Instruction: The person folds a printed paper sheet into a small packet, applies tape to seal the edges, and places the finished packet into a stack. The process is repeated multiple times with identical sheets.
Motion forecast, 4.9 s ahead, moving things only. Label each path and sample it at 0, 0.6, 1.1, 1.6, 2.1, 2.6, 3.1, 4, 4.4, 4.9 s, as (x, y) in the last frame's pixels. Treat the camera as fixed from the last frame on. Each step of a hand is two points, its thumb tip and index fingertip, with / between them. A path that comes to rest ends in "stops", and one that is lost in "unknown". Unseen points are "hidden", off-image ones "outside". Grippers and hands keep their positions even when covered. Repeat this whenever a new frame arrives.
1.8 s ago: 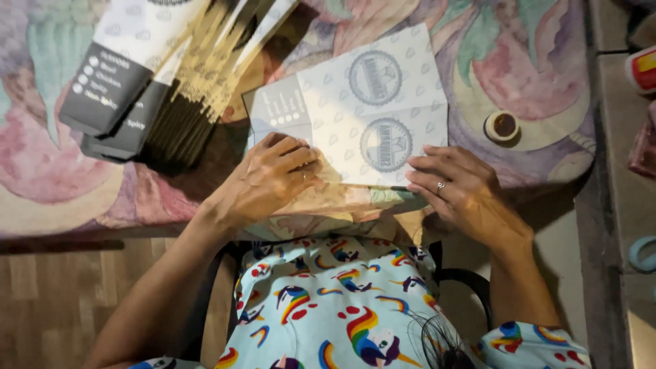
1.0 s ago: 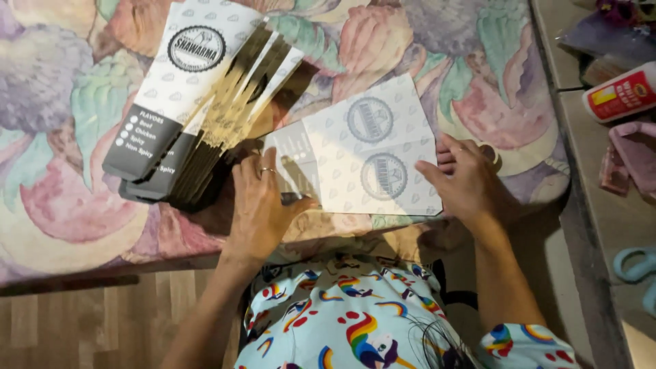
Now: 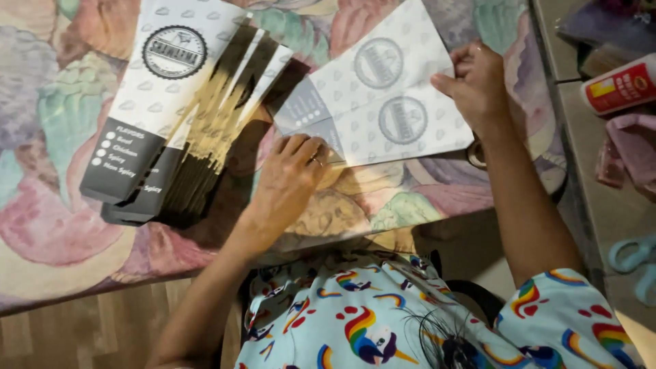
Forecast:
left hand: (321, 164)/(324, 154) (321, 165)/(328, 165) (319, 158)/(328, 156) (322, 160)/(324, 161) (321, 157)/(327, 160) (323, 157)/(326, 160) (300, 168)/(295, 161) (296, 153)/(286, 158) (296, 154)/(287, 158) (313, 177)/(317, 168)
right hand: (431, 77)/(450, 66) (429, 89)/(445, 77) (383, 160)/(383, 151) (384, 159)/(385, 151) (380, 160)/(385, 151) (370, 158)/(373, 157) (362, 157)/(369, 161) (359, 150)/(361, 147) stops

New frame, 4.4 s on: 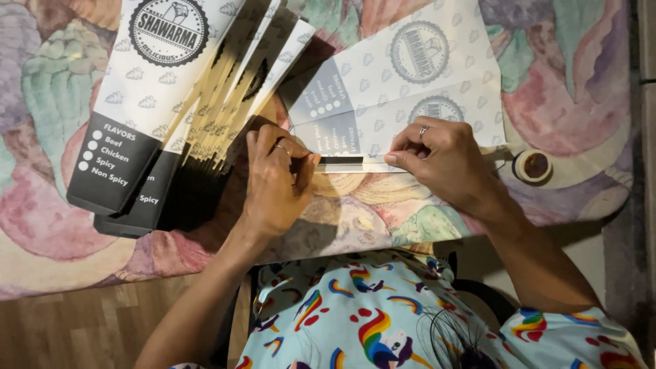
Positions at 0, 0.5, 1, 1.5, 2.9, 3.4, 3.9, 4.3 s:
printed shawarma paper sheet: (402, 94) (403, 94) (403, 94) (406, 96) (417, 96) stops
small round cream jar with brown top: (533, 166) (533, 166) (533, 166) (533, 166) (554, 177) hidden hidden hidden
left hand: (314, 156)/(303, 162) (331, 182)/(337, 172) (360, 209)/(359, 159) (380, 229)/(390, 163) (408, 226)/(401, 160) (403, 228)/(395, 160) (404, 226)/(398, 161) (400, 221)/(395, 157)
right hand: (390, 155)/(390, 151) (391, 156)/(390, 153) (402, 158)/(400, 155) (435, 161)/(438, 153) (516, 183)/(545, 158) (430, 174)/(432, 169) (420, 186)/(425, 172) (408, 186)/(411, 163)

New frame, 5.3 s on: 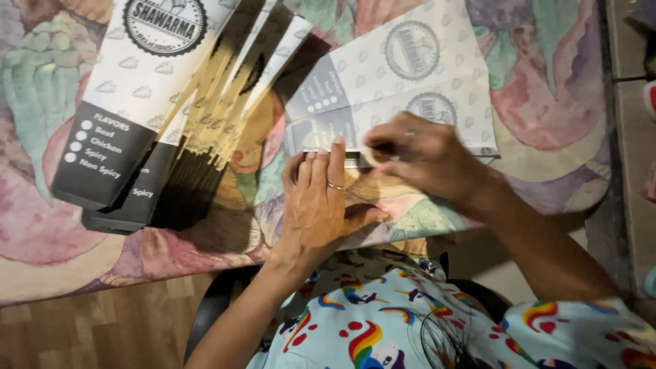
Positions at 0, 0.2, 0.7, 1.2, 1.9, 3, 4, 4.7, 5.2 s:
printed shawarma paper sheet: (397, 92) (394, 94) (397, 94) (398, 97) (399, 96) (400, 100) (408, 83) (401, 81) (411, 110)
small round cream jar with brown top: (377, 153) (346, 158) (368, 159) (274, 150) hidden (265, 151) stops
left hand: (393, 213)/(337, 141) (389, 215)/(349, 148) (379, 172)/(372, 156) (286, 160)/(275, 146) (284, 166)/(277, 138) (362, 185)/(358, 181) (389, 167)/(364, 131) (381, 166)/(362, 122) (372, 169)/(365, 124)
right hand: (374, 171)/(368, 145) (348, 166)/(349, 120) (397, 170)/(398, 162) (400, 169)/(399, 163) (401, 167)/(401, 161) (400, 153)/(407, 158) (398, 132)/(415, 139) (391, 10)/(392, 8) (398, 121)/(405, 117)

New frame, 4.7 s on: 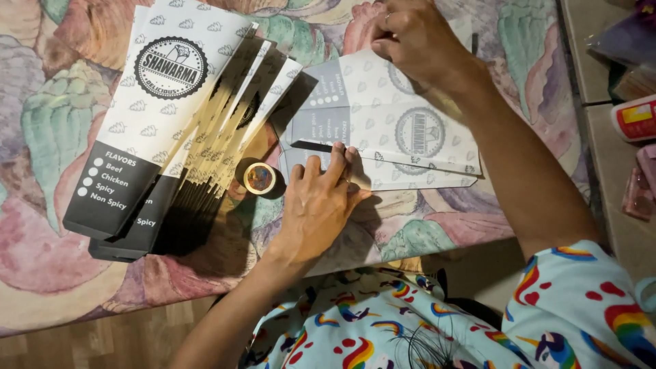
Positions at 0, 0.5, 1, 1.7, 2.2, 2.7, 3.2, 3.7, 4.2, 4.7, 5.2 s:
printed shawarma paper sheet: (384, 111) (393, 137) (398, 139) (396, 135) (397, 135) (399, 134) (398, 135) stops
small round cream jar with brown top: (259, 178) (259, 178) (259, 178) (259, 178) (259, 178) (259, 178) (259, 178) (259, 178) (259, 178) (243, 183) hidden
left hand: (368, 188)/(350, 148) (361, 191)/(352, 150) (337, 170)/(342, 160) (326, 150)/(328, 159) (328, 151)/(329, 162) (329, 149)/(335, 159) (347, 151)/(348, 160) (369, 172)/(374, 153) (409, 221)/(397, 159) (402, 237)/(395, 196) (414, 245)/(398, 161)
right hand: (372, 48)/(373, 46) (382, 147)/(388, 143) (377, 164)/(379, 164) (428, 168)/(424, 173) (443, 173)/(442, 176) (452, 172)/(453, 175) (456, 172)/(453, 176) (481, 179)/(446, 175) (479, 189)/(449, 178) (254, 196)/(253, 189) (336, 133)/(337, 122)

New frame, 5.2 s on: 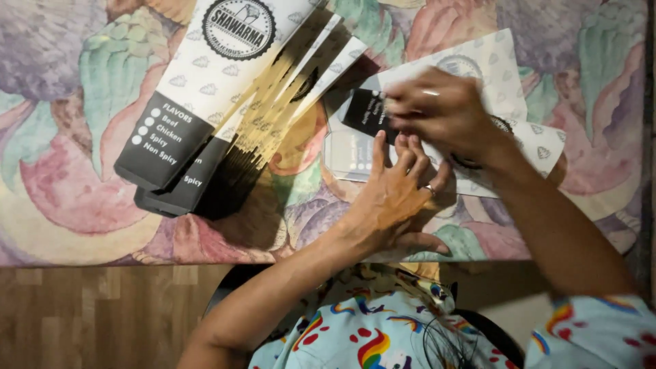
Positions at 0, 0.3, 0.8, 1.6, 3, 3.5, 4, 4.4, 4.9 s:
printed shawarma paper sheet: (449, 133) (450, 130) (444, 131) (443, 131) hidden (206, 76) (195, 82) stops
printed shawarma paper sheet: (466, 67) (466, 67) (466, 67) (466, 67) (466, 67) (466, 67) (445, 126) stops
left hand: (448, 250)/(448, 161) (447, 248)/(446, 167) (448, 247)/(448, 162) (446, 246)/(448, 160) (274, 69)/(280, 43) (252, 132)/(191, 79) (378, 182)/(376, 162) (387, 182)/(385, 172) (395, 182)/(387, 172)
right hand: (389, 122)/(392, 110) (368, 115)/(371, 106) (453, 123)/(449, 94) (445, 126)/(444, 98) (571, 151)/(588, 145) (517, 177)/(529, 165) (478, 195)/(485, 184) (483, 187)/(484, 184) (484, 183)/(486, 185)

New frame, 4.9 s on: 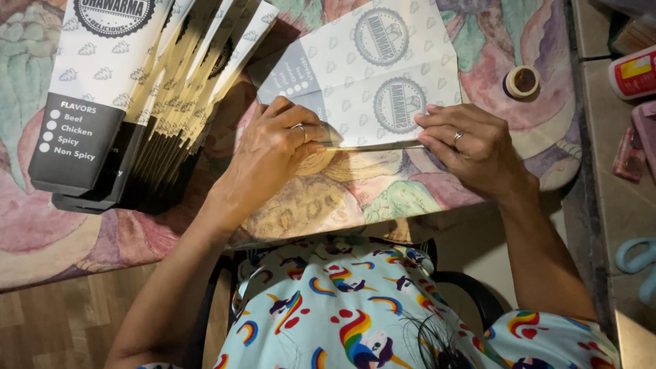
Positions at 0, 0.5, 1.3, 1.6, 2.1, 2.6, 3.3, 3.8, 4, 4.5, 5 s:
left hand: (330, 147)/(322, 139) (328, 144)/(323, 136) (319, 135)/(322, 143) (307, 150)/(307, 146) (283, 142)/(276, 140) (282, 126)/(268, 136) (276, 129)/(268, 129) (312, 170)/(309, 138) (336, 191)/(328, 134) (356, 193)/(352, 129) (367, 208)/(359, 127)
right hand: (416, 133)/(420, 135) (409, 147)/(417, 137) (366, 144)/(369, 140) (349, 138)/(354, 142) (345, 139)/(357, 141) (346, 129)/(353, 128) (350, 132)/(353, 126) (354, 133)/(364, 130) (387, 132)/(393, 134) (391, 135)/(400, 130) (411, 137)/(424, 132)

